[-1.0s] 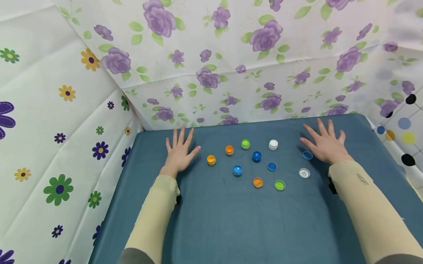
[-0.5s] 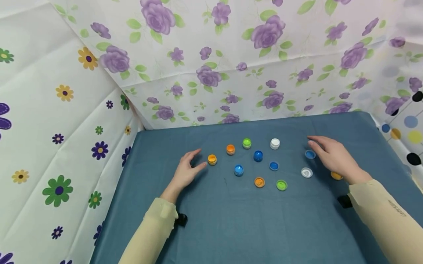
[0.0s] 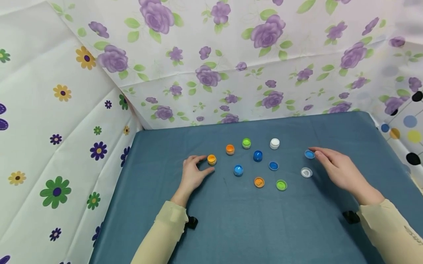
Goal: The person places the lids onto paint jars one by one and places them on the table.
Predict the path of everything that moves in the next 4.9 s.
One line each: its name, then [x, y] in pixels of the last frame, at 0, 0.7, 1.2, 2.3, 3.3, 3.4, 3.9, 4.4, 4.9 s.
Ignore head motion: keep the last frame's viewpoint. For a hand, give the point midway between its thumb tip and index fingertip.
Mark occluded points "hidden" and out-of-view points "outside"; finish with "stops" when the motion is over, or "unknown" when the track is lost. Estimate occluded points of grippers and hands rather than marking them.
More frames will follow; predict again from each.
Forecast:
yellow paint jar: [211, 160] [211, 159] [207, 156] [214, 171] [221, 162] [222, 161] [230, 164] [234, 166] [237, 169]
yellow jar lid: hidden hidden hidden [336, 175] [314, 151] [305, 150] [270, 157] [255, 163] [245, 167]
left hand: [208, 161] [211, 158] [209, 153] [213, 170] [219, 161] [219, 160] [227, 162] [230, 164] [233, 167]
right hand: [307, 151] [302, 154] [309, 153] [328, 169] [309, 152] [301, 153] [263, 156] [250, 162] [241, 166]

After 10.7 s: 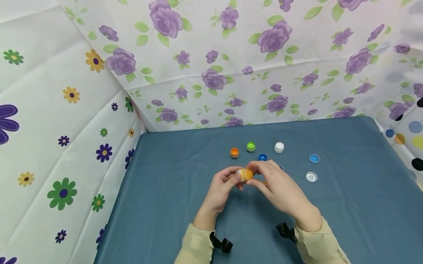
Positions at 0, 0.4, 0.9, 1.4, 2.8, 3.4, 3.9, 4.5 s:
yellow jar lid: [249, 175] [251, 174] [249, 173] [247, 173] [250, 175] [251, 174] [249, 172] [239, 175]
left hand: [240, 171] [242, 173] [246, 179] [240, 171] [241, 174] stops

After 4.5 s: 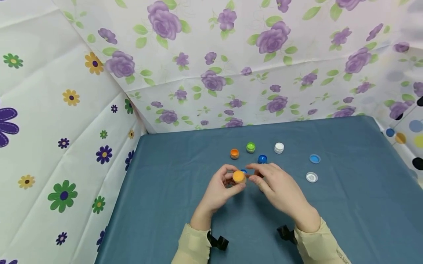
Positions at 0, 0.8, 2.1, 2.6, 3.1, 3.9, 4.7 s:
yellow paint jar: [238, 179] [199, 159] stops
yellow jar lid: [239, 176] [199, 157] stops
light blue paint jar: [243, 172] [243, 172] [243, 172] [243, 172] [243, 172] [240, 175] [235, 177]
left hand: [239, 176] [200, 158] [196, 156] [219, 161] [239, 172] [239, 175] [235, 176]
right hand: [245, 171] [257, 170] [264, 171] [284, 165] [289, 166] [288, 171] [317, 156]

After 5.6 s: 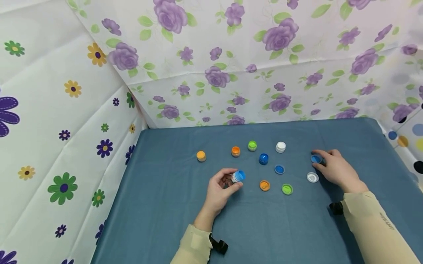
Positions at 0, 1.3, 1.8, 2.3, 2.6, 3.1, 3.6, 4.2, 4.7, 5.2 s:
light blue paint jar: [238, 177] [242, 178] [246, 180] [250, 182] [251, 184] [251, 185] [251, 186] [252, 188] [254, 190] [251, 186]
light blue jar lid: [317, 159] [300, 161] [286, 171] [264, 181] [260, 182] [259, 185] [259, 186] [260, 187] [261, 191] [259, 184]
left hand: [237, 176] [240, 178] [245, 180] [248, 181] [250, 183] [250, 184] [250, 184] [252, 188] [252, 189] [250, 184]
right hand: [308, 157] [297, 163] [278, 167] [258, 178] [255, 181] [253, 184] [253, 184] [254, 188] [259, 188] [257, 180]

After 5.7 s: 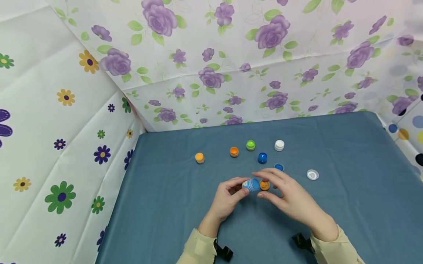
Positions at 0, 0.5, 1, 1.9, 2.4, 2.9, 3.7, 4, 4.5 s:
left hand: [248, 183] [248, 184] [250, 187] [248, 185] [247, 185] [248, 186] [249, 187] [252, 190] [253, 192]

